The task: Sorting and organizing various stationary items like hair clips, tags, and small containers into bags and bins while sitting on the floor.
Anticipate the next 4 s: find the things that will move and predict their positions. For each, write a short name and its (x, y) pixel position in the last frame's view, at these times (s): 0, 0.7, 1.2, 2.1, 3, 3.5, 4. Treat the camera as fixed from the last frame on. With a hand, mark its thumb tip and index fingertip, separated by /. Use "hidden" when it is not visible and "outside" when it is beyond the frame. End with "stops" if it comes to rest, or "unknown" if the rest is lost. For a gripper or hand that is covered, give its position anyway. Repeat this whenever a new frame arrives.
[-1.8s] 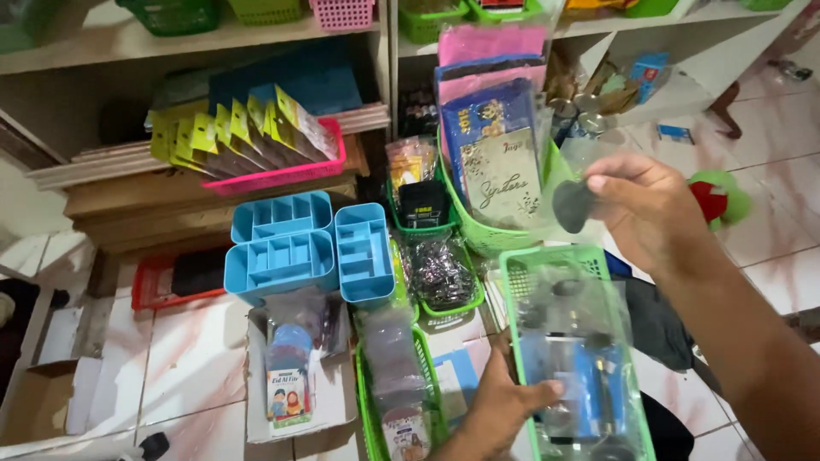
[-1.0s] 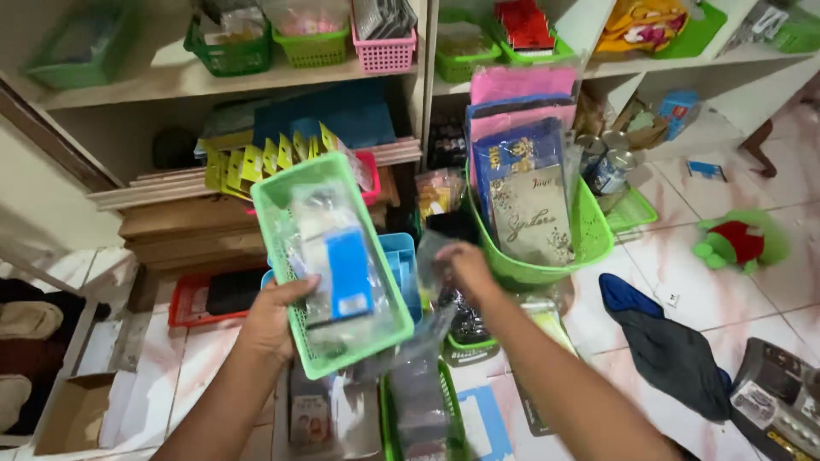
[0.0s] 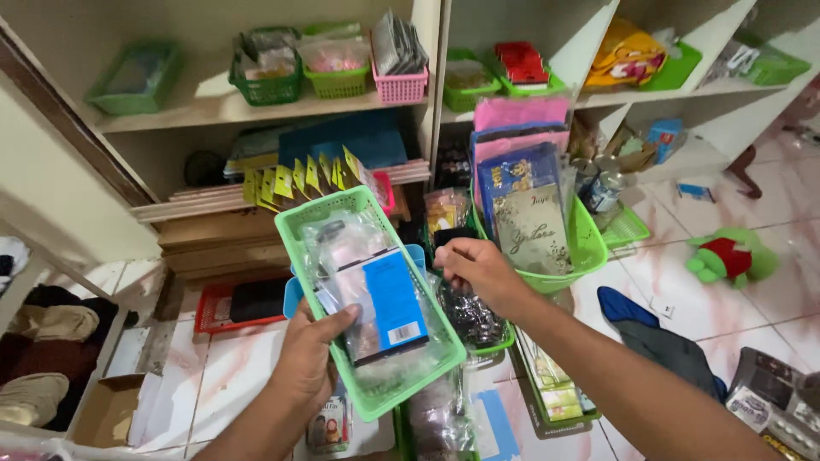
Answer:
light green plastic basket: (369, 301) (312, 293) (311, 298) (302, 290) (285, 283) stops
blue packet with barcode: (382, 305) (328, 289) (329, 293) (320, 285) (301, 274) stops
clear bag with keychain: (438, 403) (438, 403) (430, 405) (468, 328) (403, 257) (407, 270) (424, 231)
left hand: (356, 310)/(345, 282) (299, 304)/(295, 285) (299, 305)/(299, 290) (289, 299)/(291, 279) (272, 290)/(281, 272) stops
right hand: (443, 253)/(443, 268) (427, 340)/(422, 316) (437, 361)/(434, 359) (480, 338)/(479, 335) (415, 273)/(412, 267) (412, 272)/(407, 267) (424, 245)/(428, 238)

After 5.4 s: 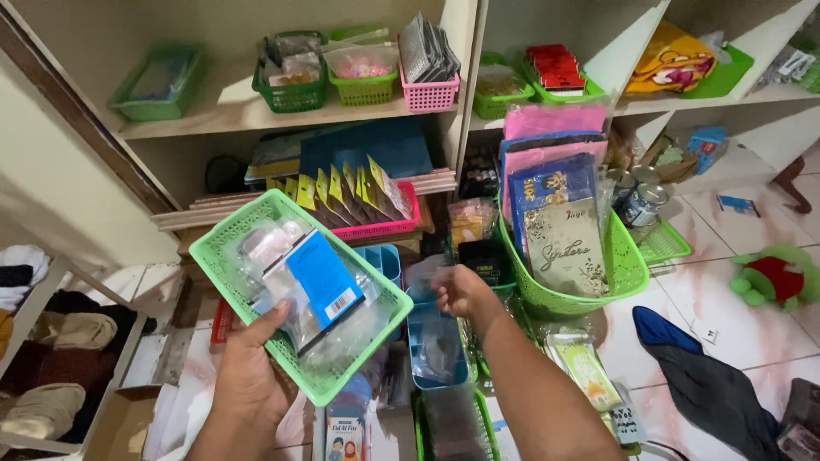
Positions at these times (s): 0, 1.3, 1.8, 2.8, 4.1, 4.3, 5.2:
light green plastic basket: (301, 296) (274, 283) (308, 293) (348, 325) (385, 313) (383, 319) (318, 313)
blue packet with barcode: (315, 287) (297, 274) (329, 288) (503, 279) hidden hidden hidden
clear bag with dark oval item: (437, 352) (453, 295) (465, 313) stops
clear bag with keychain: (425, 278) (416, 263) (416, 263) (416, 263) hidden hidden hidden
clear bag with keychain: hidden hidden hidden (361, 306) (395, 303) (393, 303) (463, 254)
left hand: (286, 303)/(292, 280) (262, 296)/(264, 277) (297, 308)/(297, 288) (318, 329)/(337, 318) (375, 330)/(357, 295) (379, 332)/(363, 297) (305, 330)/(300, 304)
right hand: (438, 267)/(444, 275) (462, 281)/(461, 283) (469, 316)/(475, 303) (523, 283)/(522, 278) (469, 328)/(475, 311) (430, 420)/(411, 314) (532, 241)/(518, 233)

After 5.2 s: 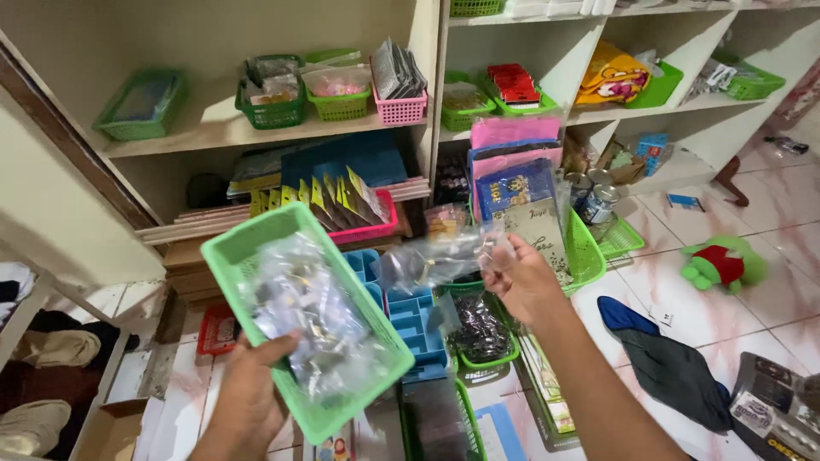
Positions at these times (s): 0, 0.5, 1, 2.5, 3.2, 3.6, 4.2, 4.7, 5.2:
light green plastic basket: (307, 320) (294, 307) (308, 309) (401, 332) (356, 325) (314, 323) (291, 305) (327, 308) (354, 304)
clear bag with keychain: (442, 259) (406, 268) (402, 275) hidden hidden hidden hidden hidden hidden
clear bag with keychain and white label: hidden hidden (322, 306) (404, 306) (401, 291) (428, 252) (402, 262) (404, 277) (414, 266)
left hand: (296, 336)/(289, 312) (282, 322)/(282, 302) (296, 322)/(287, 300) (380, 334)/(369, 311) (339, 337)/(331, 312) (302, 334)/(297, 312) (286, 326)/(289, 307) (315, 321)/(308, 301) (336, 332)/(325, 295)
right hand: (504, 243)/(492, 237) (428, 266)/(425, 253) (428, 249)/(426, 247) (413, 240)/(415, 236) (422, 262)/(433, 247) (461, 222)/(470, 203) (421, 250)/(420, 242) (426, 273)/(420, 270) (425, 258)/(423, 240)

